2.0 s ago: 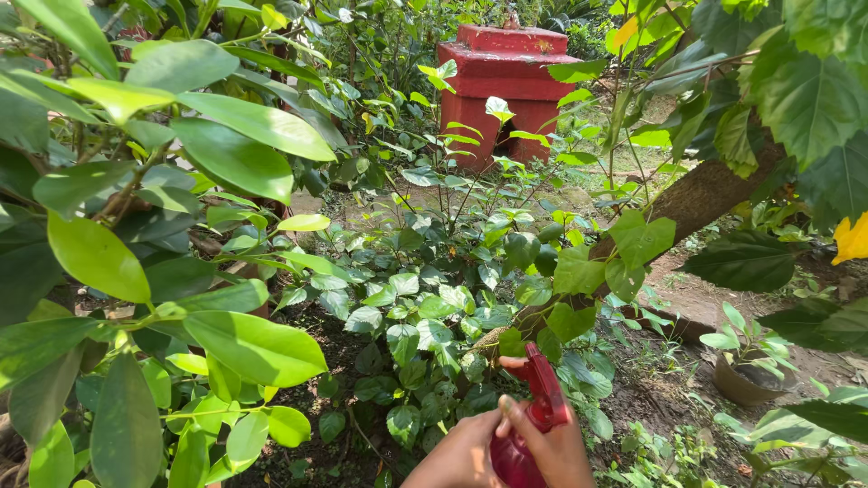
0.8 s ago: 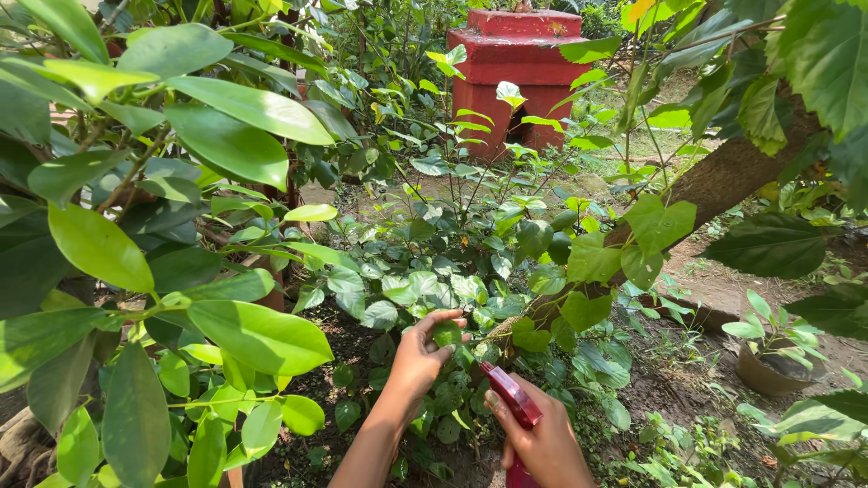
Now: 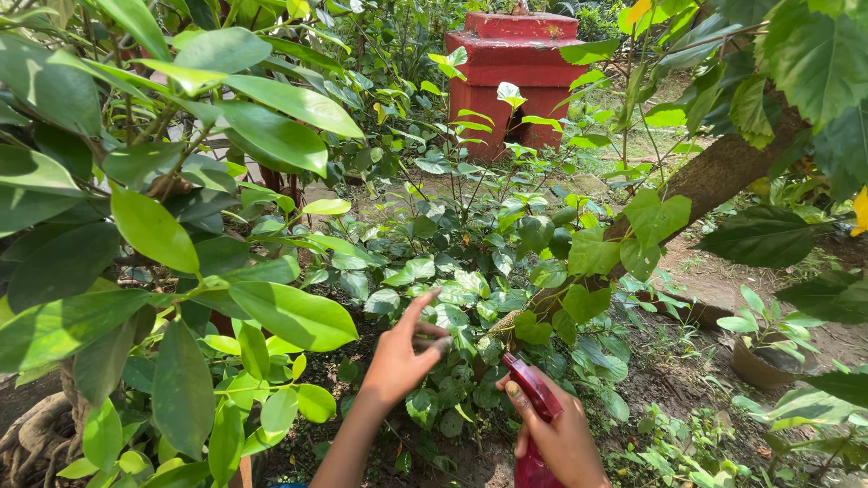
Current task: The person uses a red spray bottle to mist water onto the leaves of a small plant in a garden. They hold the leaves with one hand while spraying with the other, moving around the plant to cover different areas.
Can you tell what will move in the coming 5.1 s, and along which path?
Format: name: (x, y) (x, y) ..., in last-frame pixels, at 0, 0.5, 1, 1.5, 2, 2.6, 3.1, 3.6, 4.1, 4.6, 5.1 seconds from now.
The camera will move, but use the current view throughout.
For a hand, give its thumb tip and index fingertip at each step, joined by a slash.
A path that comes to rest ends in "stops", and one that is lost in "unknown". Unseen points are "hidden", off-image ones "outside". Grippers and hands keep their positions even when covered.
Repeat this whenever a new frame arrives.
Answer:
red spray bottle: (537, 423) (522, 438) (528, 424) (531, 426) (545, 430) (547, 423) (547, 423) (555, 420) (571, 418) (580, 418) (578, 418)
left hand: (444, 344)/(437, 292) (437, 337)/(439, 313) (435, 345)/(442, 314) (442, 344)/(444, 316) (426, 328)/(410, 313) (461, 349)/(464, 329) (463, 349)/(468, 331) (469, 344)/(463, 321) (515, 339)/(495, 296) (481, 330)/(478, 316) (485, 339)/(486, 324)
right hand: (509, 392)/(501, 383) (492, 420)/(487, 404) (504, 418)/(507, 392) (509, 423)/(506, 396) (517, 415)/(516, 396) (516, 401)/(522, 392) (520, 406)/(524, 395) (525, 400)/(531, 389) (541, 387)/(541, 379) (557, 391)/(552, 386) (554, 385)/(548, 390)

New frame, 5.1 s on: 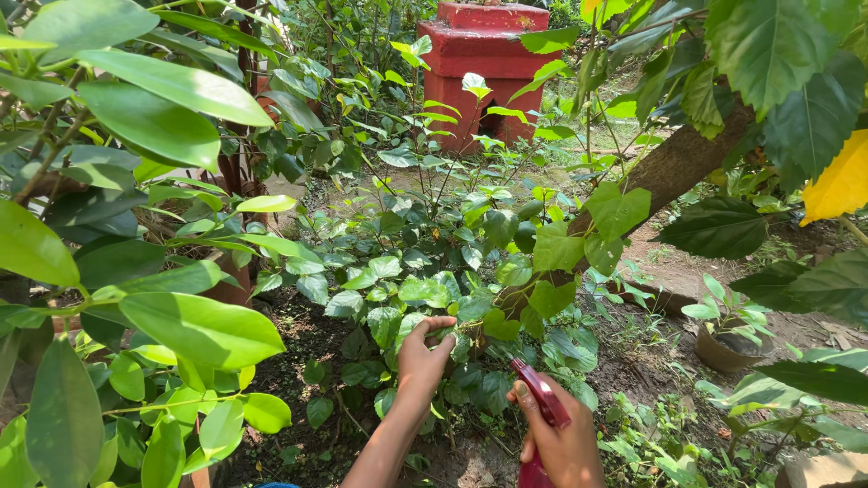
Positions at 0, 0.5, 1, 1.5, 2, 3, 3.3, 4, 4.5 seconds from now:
red spray bottle: (542, 418) (545, 419) (567, 426) (577, 423) (581, 425) (602, 428) (607, 430) (608, 428) (586, 429)
left hand: (451, 339)/(452, 323) (452, 338)/(451, 320) (498, 373)/(504, 348) (492, 341)/(492, 320) (491, 342)/(491, 322) (536, 347)/(529, 312) (526, 343)/(521, 310) (521, 347)/(515, 312) (503, 352)/(501, 328)
right hand: (518, 385)/(513, 389) (518, 387)/(518, 376) (538, 396)/(540, 387) (550, 396)/(550, 385) (552, 392)/(552, 383) (580, 387)/(573, 385) (588, 383)/(578, 381) (596, 378)/(579, 374) (562, 387)/(550, 378)

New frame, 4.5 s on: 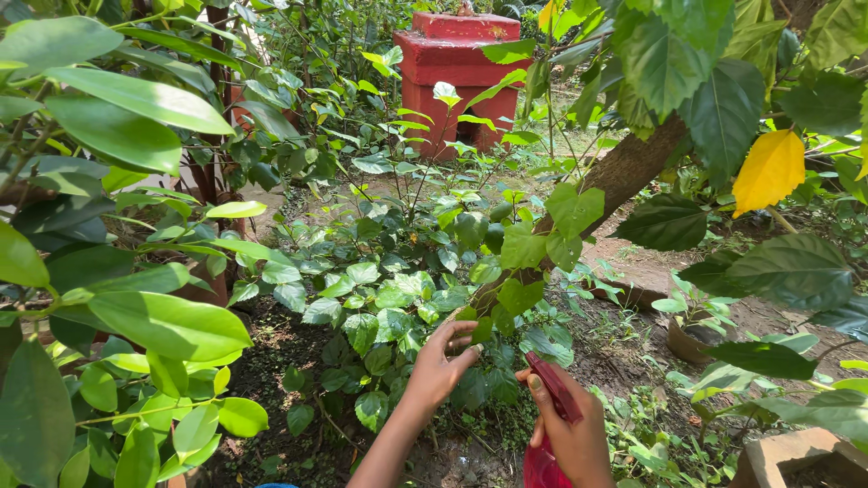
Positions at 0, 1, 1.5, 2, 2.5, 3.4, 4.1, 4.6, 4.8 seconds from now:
red spray bottle: (555, 420) (495, 415) (474, 417) (464, 415) (426, 424) (370, 428) (422, 405) (428, 394) (411, 386)
left hand: (477, 350)/(475, 327) (397, 343)/(370, 301) (400, 339)/(400, 315) (394, 342)/(397, 311) (366, 333)/(356, 296) (331, 320)/(336, 306) (320, 320)/(332, 311) (321, 331)/(330, 321) (323, 332)/(331, 322)
right hand: (532, 381)/(521, 373) (471, 386)/(466, 379) (449, 391)/(447, 381) (442, 376)/(438, 381) (403, 378)/(403, 379) (333, 316)/(342, 314) (385, 329)/(395, 329) (395, 381)/(405, 365) (386, 384)/(389, 355)

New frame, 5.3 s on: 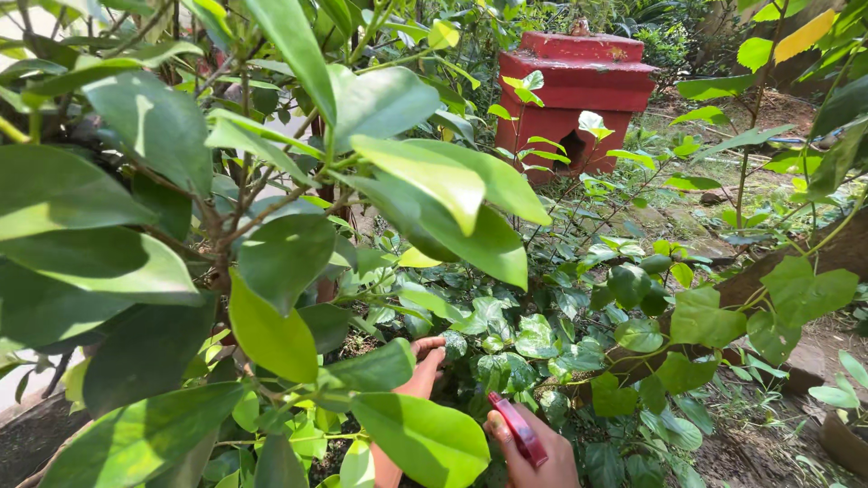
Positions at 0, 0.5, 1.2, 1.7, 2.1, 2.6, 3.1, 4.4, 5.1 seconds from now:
red spray bottle: (522, 438) (537, 446) (544, 449) (556, 440) (558, 444) (551, 448) (535, 451) (538, 460) (541, 457)
left hand: (440, 351)/(441, 342) (465, 342)/(453, 332) (460, 344)/(460, 335) (459, 345)/(458, 337) (441, 339)/(427, 322) (373, 327)/(364, 308) (379, 334)/(391, 310) (416, 333)/(422, 323) (417, 336)/(421, 321)
right hand: (491, 418)/(493, 399) (509, 427)/(509, 410) (510, 415)/(507, 414) (531, 410)/(528, 404) (530, 416)/(524, 416) (526, 423)/(514, 418) (506, 431)/(505, 412) (504, 438)/(504, 423) (507, 440)/(505, 437)

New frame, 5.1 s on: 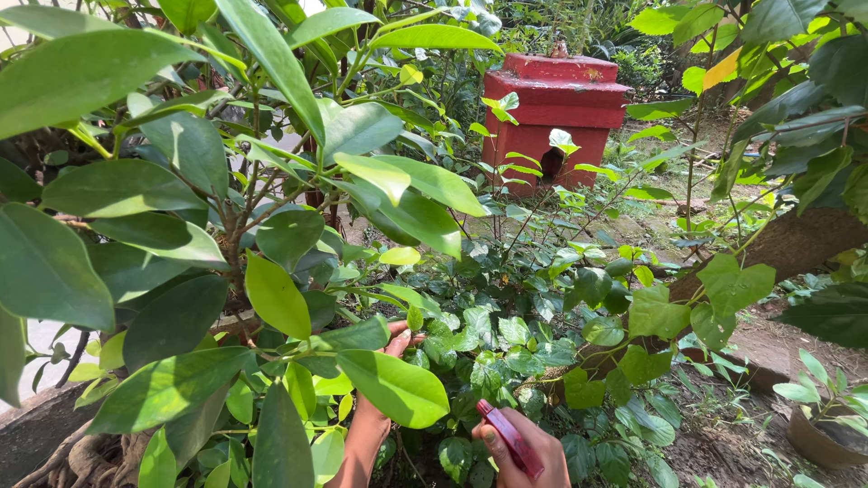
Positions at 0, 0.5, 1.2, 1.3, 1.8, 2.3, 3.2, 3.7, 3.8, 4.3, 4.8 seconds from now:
left hand: (403, 337)/(407, 324) (402, 345)/(408, 335) (405, 346)/(408, 341) (405, 348)/(410, 342) (383, 350)/(386, 345) (344, 355)/(367, 348) (376, 341)/(386, 325) (376, 342)/(385, 328) (378, 341)/(387, 328) (379, 335)/(389, 324) (378, 332)/(371, 332)
right hand: (484, 428)/(484, 428) (488, 420)/(487, 413) (493, 419)/(496, 404) (493, 418)/(494, 409) (499, 421)/(496, 403) (500, 420)/(494, 418) (491, 425)/(486, 404) (488, 423)/(484, 413) (486, 421)/(485, 421) (494, 421)/(489, 418) (495, 427)/(494, 411)

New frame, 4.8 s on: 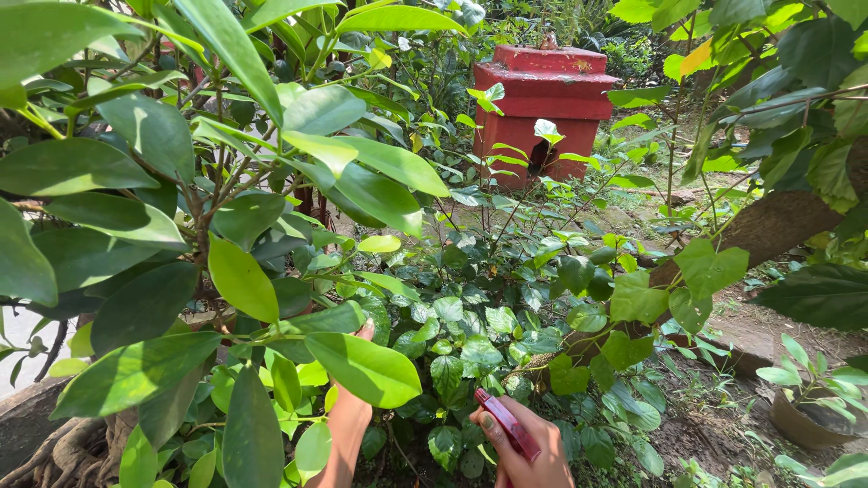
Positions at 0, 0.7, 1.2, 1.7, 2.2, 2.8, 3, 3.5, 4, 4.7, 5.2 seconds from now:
red spray bottle: (513, 432) (501, 426) (494, 427) (497, 431) (511, 430) (516, 429) stops
left hand: (370, 325)/(363, 326) (386, 338)/(374, 332) (388, 338)/(380, 337) (378, 336)/(370, 335) (421, 358)/(407, 346) (406, 354)/(405, 344) (398, 352)/(400, 343) (388, 353)/(396, 343) (401, 359)/(404, 351) (440, 373)/(438, 361) (435, 376)/(427, 362)
right hand: (484, 416)/(484, 401) (473, 411)/(470, 413) (467, 415)/(467, 394) (470, 417)/(464, 407) (481, 408)/(479, 403) (489, 408)/(482, 399) (486, 409)/(479, 399) (484, 407)/(485, 409) (482, 414)/(482, 422) (488, 410)/(487, 402) (489, 414)/(484, 419)

